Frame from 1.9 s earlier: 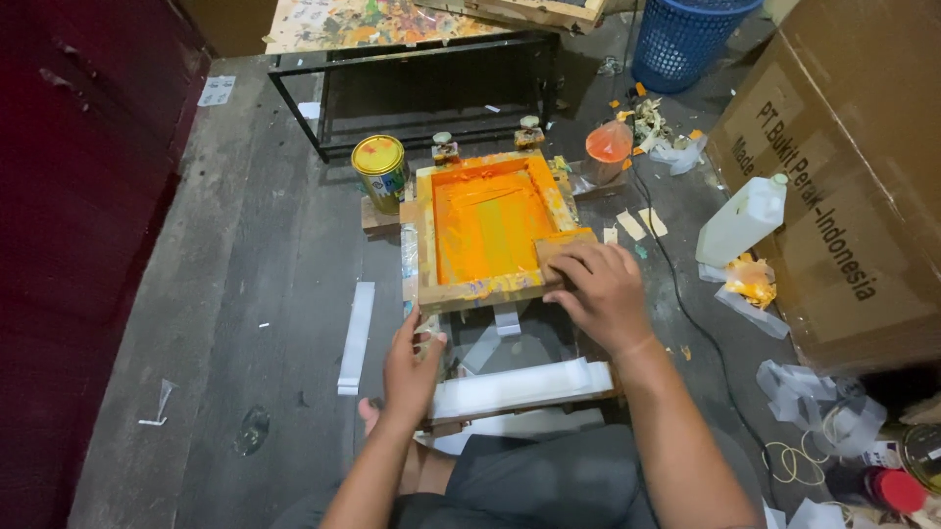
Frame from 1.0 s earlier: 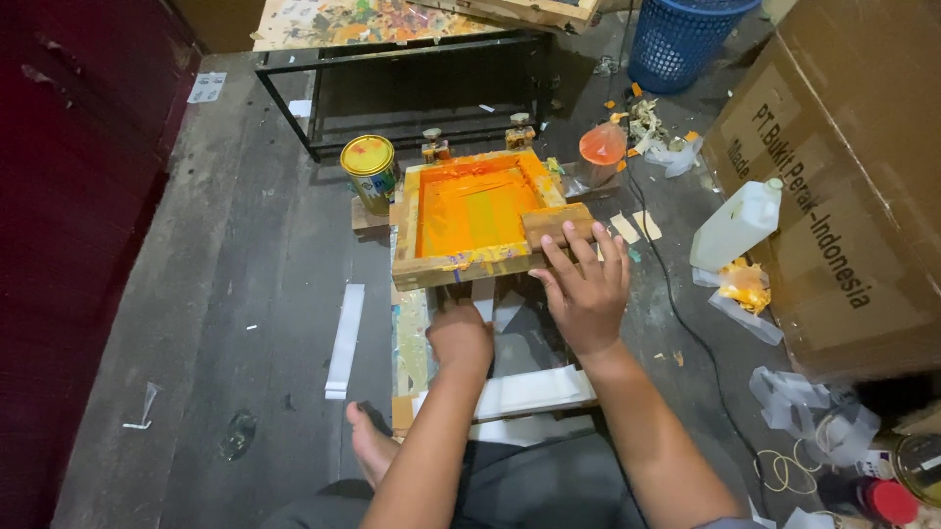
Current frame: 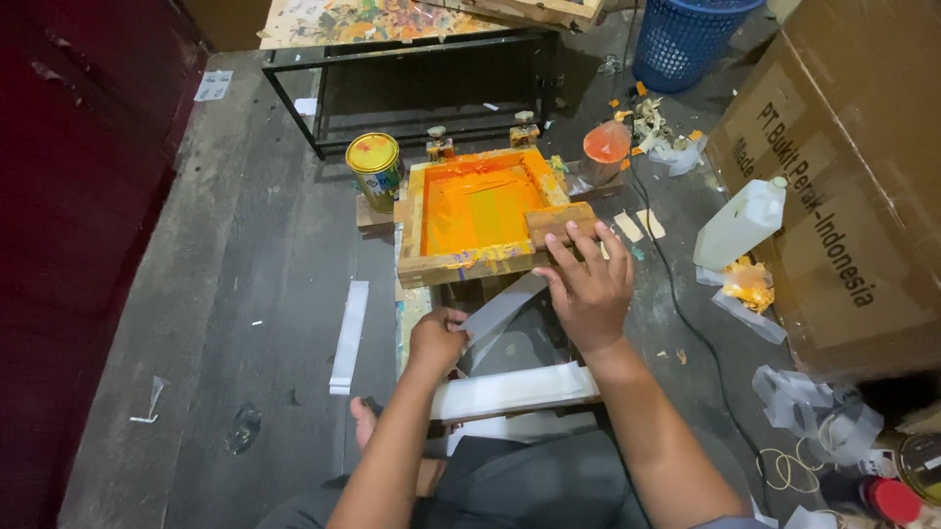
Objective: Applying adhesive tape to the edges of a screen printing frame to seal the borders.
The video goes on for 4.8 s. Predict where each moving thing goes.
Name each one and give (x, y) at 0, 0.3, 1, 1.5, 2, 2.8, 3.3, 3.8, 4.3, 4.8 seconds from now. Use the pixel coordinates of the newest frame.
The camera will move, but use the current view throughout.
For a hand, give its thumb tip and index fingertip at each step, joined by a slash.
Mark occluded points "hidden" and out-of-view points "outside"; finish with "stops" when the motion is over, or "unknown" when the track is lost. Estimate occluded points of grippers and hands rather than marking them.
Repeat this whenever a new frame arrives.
wooden screen printing frame with orange ink: (482, 213) (484, 212) (486, 236) stops
wooden squeegee: (560, 223) (559, 222) (543, 281) (544, 284) (538, 288) stops
translucent white strip: (500, 307) (486, 330) (479, 332) (478, 325) (476, 311) (477, 311) (483, 313) (479, 315) (482, 304) (472, 305)
left hand: (466, 333)/(460, 321) (452, 359)/(457, 345) (431, 357)/(438, 348) (435, 353)/(441, 341) (442, 346)/(444, 335) (447, 350)/(446, 336) (441, 355)/(443, 340) (433, 353)/(434, 338) (428, 339)/(424, 330) (415, 340)/(424, 329)
right hand: (535, 266)/(545, 236) (533, 266)/(545, 237) (539, 314)/(535, 266) (543, 327)/(529, 280) (506, 320)/(542, 313) (486, 324)/(488, 326) (517, 292)/(517, 291) (537, 279)/(537, 274) stops

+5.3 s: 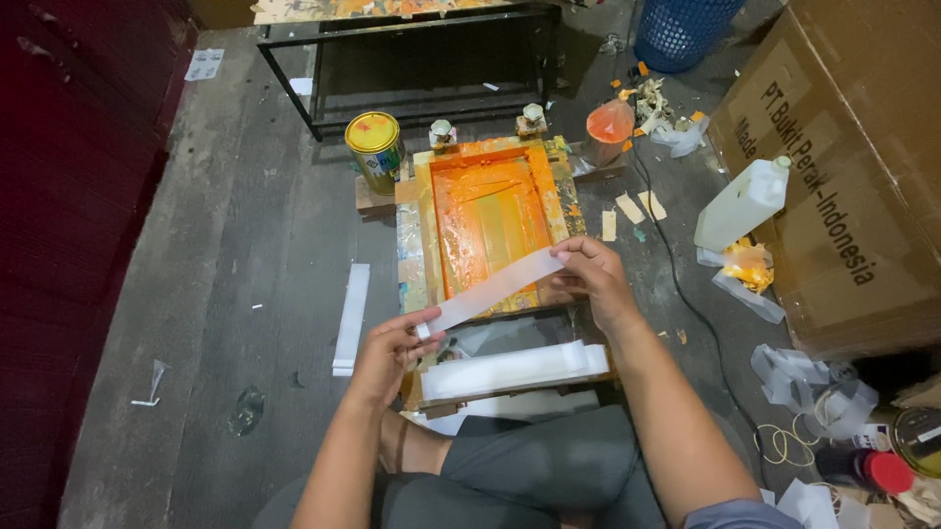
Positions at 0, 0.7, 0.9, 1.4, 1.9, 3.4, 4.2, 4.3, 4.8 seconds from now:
translucent white strip: (491, 291) (496, 288) (498, 288) (501, 289) (510, 294) (490, 285) (438, 300) (412, 303) (330, 309)
left hand: (418, 334)/(435, 311) (434, 329)/(433, 306) (438, 329)/(435, 307) (444, 329)/(439, 307) (454, 333)/(449, 311) (430, 328)/(426, 304) (364, 338)/(374, 318) (331, 347)/(343, 325) (307, 358)/(313, 340)
right hand: (561, 256)/(556, 252) (553, 262)/(560, 242) (542, 261)/(541, 245) (494, 302)/(497, 297) (469, 324)/(475, 317) (540, 268)/(546, 253) (503, 274)/(509, 259) (474, 279)/(479, 262) (343, 275)/(337, 267)

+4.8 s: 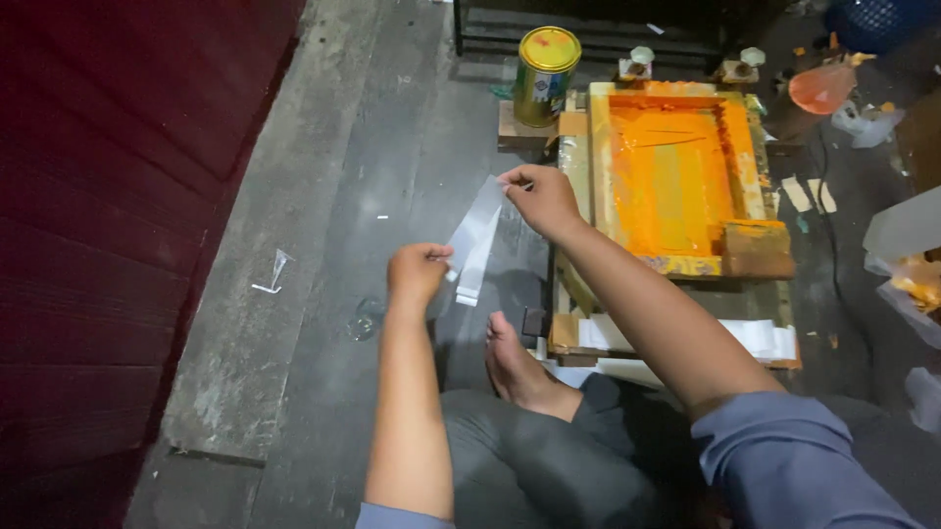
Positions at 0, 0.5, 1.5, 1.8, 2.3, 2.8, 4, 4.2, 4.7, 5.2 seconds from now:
translucent white strip: (475, 225) (476, 245) (478, 246) (481, 246) (488, 244) stops
translucent white strip: hidden hidden hidden hidden (685, 321) (679, 332) (669, 312) (657, 297) (666, 261) (681, 268)
left hand: (441, 270)/(447, 254) (455, 282)/(463, 273) (463, 273)/(445, 257) (477, 260)/(455, 236) (569, 301)/(574, 294) (622, 324)/(618, 302) (614, 268)/(606, 273) (624, 274)/(615, 265) (659, 333)/(651, 298) (654, 339)/(654, 304)
right hand: (509, 191)/(503, 181) (493, 206)/(491, 199) (488, 242)/(496, 196) (568, 261)/(566, 209) (792, 272)/(785, 251) (716, 338)/(707, 314) (694, 326)/(684, 317) (682, 321)/(671, 311) (672, 302)/(670, 279) (685, 284)/(682, 267)

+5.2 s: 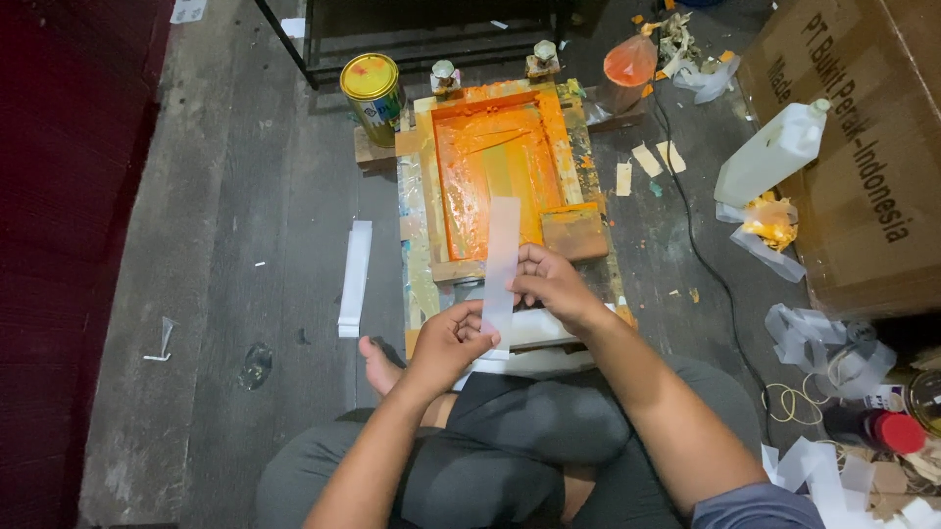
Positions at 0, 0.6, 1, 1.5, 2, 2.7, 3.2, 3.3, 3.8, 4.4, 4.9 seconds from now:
translucent white strip: (500, 272) (515, 271) (517, 271) (519, 268) (520, 268) (521, 269) (518, 269) (515, 267) (506, 261) (488, 262) (494, 269)
left hand: (494, 343)/(493, 308) (489, 339)/(490, 309) (483, 334)/(483, 313) (478, 325)/(471, 323) (483, 325)/(473, 326) (485, 328)/(480, 322) (475, 324)/(478, 300) (467, 317)/(464, 296) (449, 306)/(444, 291) (436, 302)/(431, 289) (440, 305)/(435, 291)
right hand: (511, 284)/(507, 268) (535, 252)/(538, 245) (550, 242)/(555, 238) (552, 236)/(558, 229) (550, 236)/(552, 223) (562, 225)/(567, 213) (566, 228)/(570, 219) (568, 229)/(572, 220) (562, 231)/(571, 221) (552, 276)/(550, 210) (554, 273)/(549, 224)

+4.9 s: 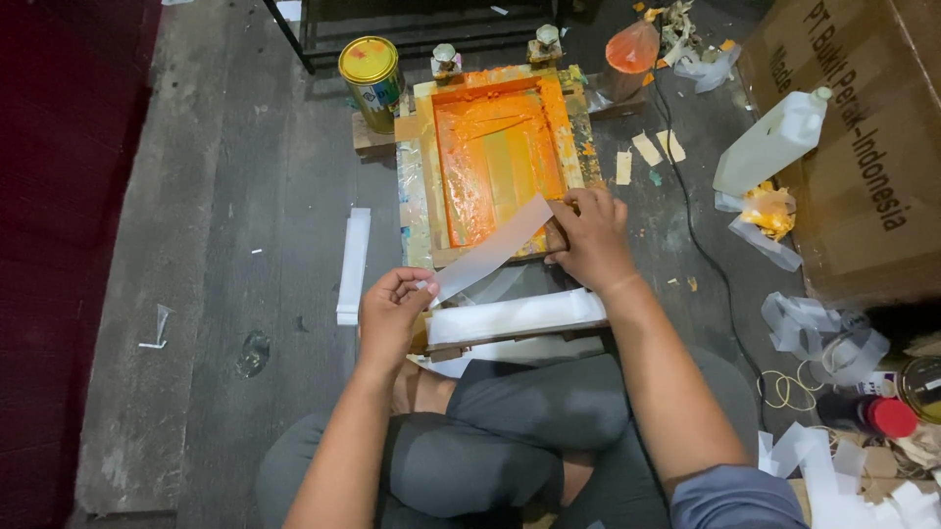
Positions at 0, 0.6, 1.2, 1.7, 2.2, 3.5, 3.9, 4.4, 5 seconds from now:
wooden screen printing frame with orange ink: (498, 166) (488, 138) (486, 117) (487, 112) (486, 112) (483, 125) (494, 152) (495, 160) (495, 161)
wooden squeegee: (565, 223) (567, 161) (576, 119) (581, 111) (580, 112) (566, 142) (565, 198) (560, 211) (563, 210)
translucent white strip: (493, 251) (459, 251) (464, 249) (494, 215) (499, 213) (503, 254) stops
left hand: (437, 289)/(432, 275) (398, 291)/(387, 282) (431, 296)/(428, 277) (495, 262)/(483, 238) (500, 251)/(486, 230) (419, 276)/(387, 237) (429, 273)/(413, 251) (428, 265)/(424, 260) (434, 263)/(430, 265)
right hand: (551, 259)/(547, 209) (552, 207)/(553, 173) (544, 165)/(557, 130) (546, 160)/(555, 126) (543, 162)/(554, 127) (542, 194)/(552, 138) (555, 237)/(545, 177) (551, 255)/(540, 197) (545, 244)/(547, 196)

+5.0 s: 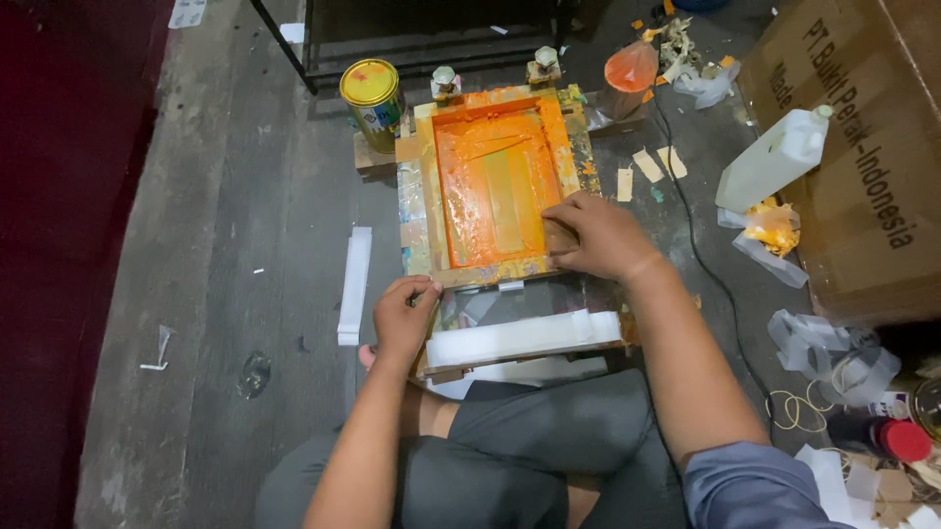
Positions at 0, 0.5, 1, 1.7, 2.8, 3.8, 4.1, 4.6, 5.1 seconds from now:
wooden squeegee: (565, 234) (521, 162) (490, 172) (508, 248) (507, 254) (494, 203) (503, 253) (503, 251) (490, 157)
right hand: (548, 266)/(549, 218) (532, 177)/(508, 158) (499, 183)/(471, 159) (524, 266)/(494, 254) (527, 264)/(494, 253) (512, 218)/(482, 195) (520, 266)/(493, 256) (516, 265)/(489, 252) (500, 180)/(476, 157)

